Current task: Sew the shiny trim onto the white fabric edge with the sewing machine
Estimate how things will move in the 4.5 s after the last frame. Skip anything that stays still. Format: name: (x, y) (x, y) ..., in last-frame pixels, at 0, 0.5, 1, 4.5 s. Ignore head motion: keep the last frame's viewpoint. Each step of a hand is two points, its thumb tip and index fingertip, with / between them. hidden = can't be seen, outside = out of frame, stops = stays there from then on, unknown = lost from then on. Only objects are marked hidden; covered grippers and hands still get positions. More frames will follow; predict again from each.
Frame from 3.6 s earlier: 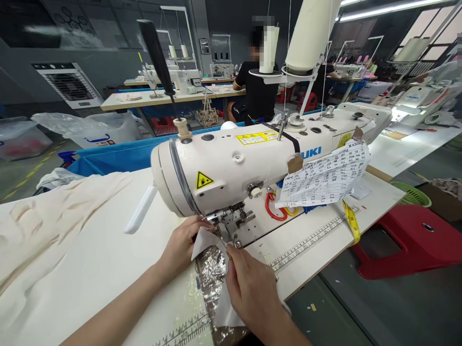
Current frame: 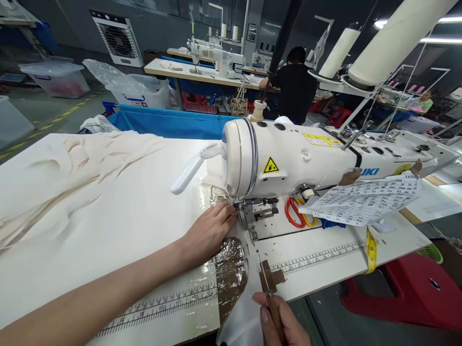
white fabric piece: (249, 288) (246, 283) (242, 277) (170, 226)
flat brown stick tool: hidden hidden (266, 289) (270, 230)
left hand: (226, 220)/(238, 216) (230, 221)/(235, 219) (229, 224)/(232, 221) (125, 207)/(142, 195)

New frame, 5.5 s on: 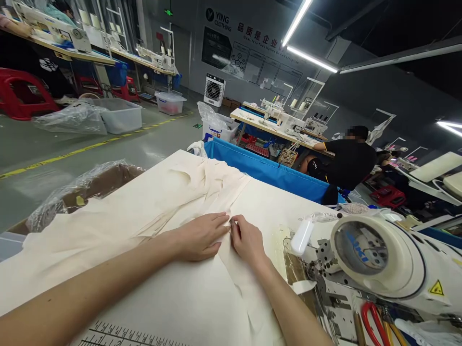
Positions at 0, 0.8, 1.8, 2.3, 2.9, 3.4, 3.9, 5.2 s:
white fabric piece: (242, 274) (242, 274) (240, 269) (238, 271) (240, 270) (242, 273) (244, 270) (252, 282)
small dark metal scraper: (233, 223) (239, 230) (249, 238) (238, 233) (248, 239) (246, 242) (258, 257) (264, 266)
left hand: (219, 244)/(226, 233) (221, 245)/(230, 238) (222, 254)/(231, 243) (223, 257)/(233, 243) (225, 261)/(234, 246) (226, 262)/(239, 248) (225, 260)/(239, 249) (241, 275)/(251, 261)
right hand: (235, 224)/(231, 223) (243, 232)/(237, 231) (254, 242)/(248, 243) (243, 235)/(237, 233) (253, 240)/(248, 241) (249, 244)/(243, 244) (263, 259)/(260, 263) (269, 268)/(267, 272)

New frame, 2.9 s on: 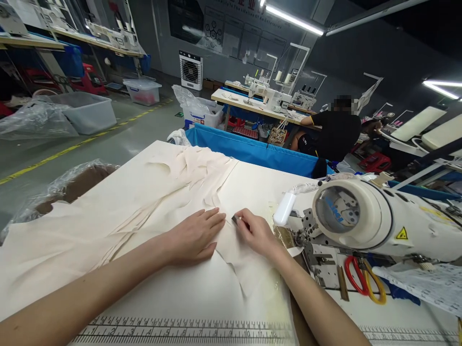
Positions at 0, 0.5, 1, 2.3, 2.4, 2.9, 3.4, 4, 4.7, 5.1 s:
white fabric piece: (231, 248) (233, 251) (235, 248) (242, 257) (245, 260) (242, 249) (243, 252) (245, 250) (247, 238) (249, 241)
small dark metal scraper: (235, 219) (234, 223) (248, 234) (253, 241) (253, 239) (246, 227) (244, 228) (256, 236) (253, 232) (261, 239)
left hand: (214, 242)/(224, 228) (216, 243)/(228, 229) (215, 242)/(229, 230) (230, 252)/(240, 238) (237, 256)/(246, 243) (235, 253)/(242, 238) (237, 256)/(244, 238) (236, 252)/(244, 238) (247, 257)/(253, 241) (246, 257)/(253, 242)
right hand: (240, 219)/(236, 221) (237, 223)/(232, 224) (252, 235)/(250, 239) (258, 242)/(257, 246) (258, 241)/(255, 243) (250, 228)/(245, 226) (249, 230)/(243, 228) (260, 235)/(256, 236) (256, 233)/(251, 231) (263, 239)/(260, 241)

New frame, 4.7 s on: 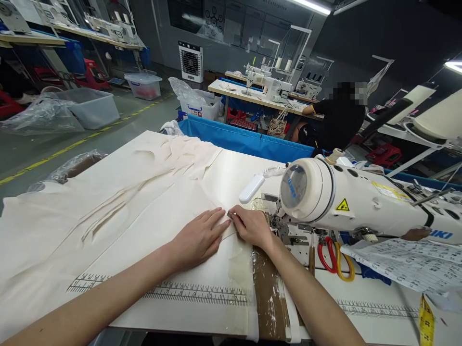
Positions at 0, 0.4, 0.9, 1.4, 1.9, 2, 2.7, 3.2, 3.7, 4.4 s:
white fabric piece: (222, 219) (224, 222) (227, 217) (227, 217) (231, 216) (232, 216) (231, 217) (234, 218) stops
small dark metal scraper: (230, 214) (237, 221) (237, 218) (242, 224) (248, 225) (249, 222) (245, 223) (248, 224) (252, 228) (249, 225)
left hand: (220, 235)/(229, 222) (219, 236)/(229, 223) (220, 237)/(233, 224) (219, 237)/(232, 225) (229, 241)/(239, 227) (230, 242)/(240, 228) (229, 243)/(239, 228) (235, 247)/(244, 230) stops
right hand: (233, 215)/(230, 214) (239, 220)/(236, 223) (241, 219)/(235, 217) (246, 224)/(242, 227) (253, 226)/(248, 228) (253, 225)/(247, 225) (247, 223)/(243, 226) (252, 225)/(244, 224) (264, 232)/(256, 236) (255, 227)/(247, 225)

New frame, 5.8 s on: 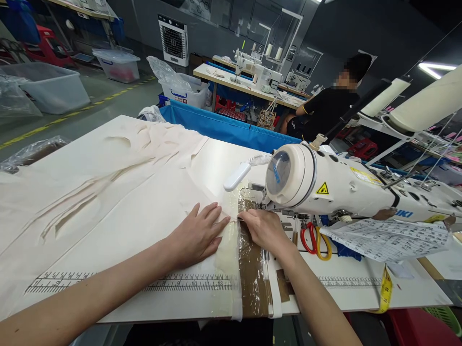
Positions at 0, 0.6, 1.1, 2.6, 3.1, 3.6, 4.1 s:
white fabric piece: (222, 209) (222, 209) (224, 208) (226, 211) (224, 206) (230, 204) (227, 208)
left hand: (220, 236)/(230, 218) (220, 235)/(230, 219) (230, 239)/(236, 221) (223, 215)/(228, 213) (214, 199)/(211, 207) (226, 202)/(221, 199) (227, 209)/(224, 198)
right hand: (251, 219)/(241, 223) (243, 216)/(235, 215) (243, 215)/(236, 215) (259, 228)/(252, 229) (303, 225)/(297, 219) (243, 218)/(238, 211) (232, 214)/(234, 217)

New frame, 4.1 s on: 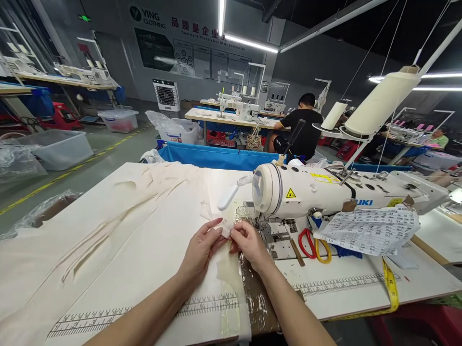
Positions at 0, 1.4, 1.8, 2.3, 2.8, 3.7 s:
white fabric piece: (224, 227) (227, 229) (234, 234) (234, 251) (222, 247) (194, 229)
left hand: (224, 227)/(221, 218) (222, 225)/(207, 211) (230, 237)/(231, 222) (235, 239)/(233, 248) (218, 229)/(218, 235) (170, 237)/(171, 215)
right hand: (229, 231)/(232, 234) (235, 241)/(237, 245) (267, 255)/(256, 260) (391, 246)/(392, 286) outside (225, 245)/(214, 234)

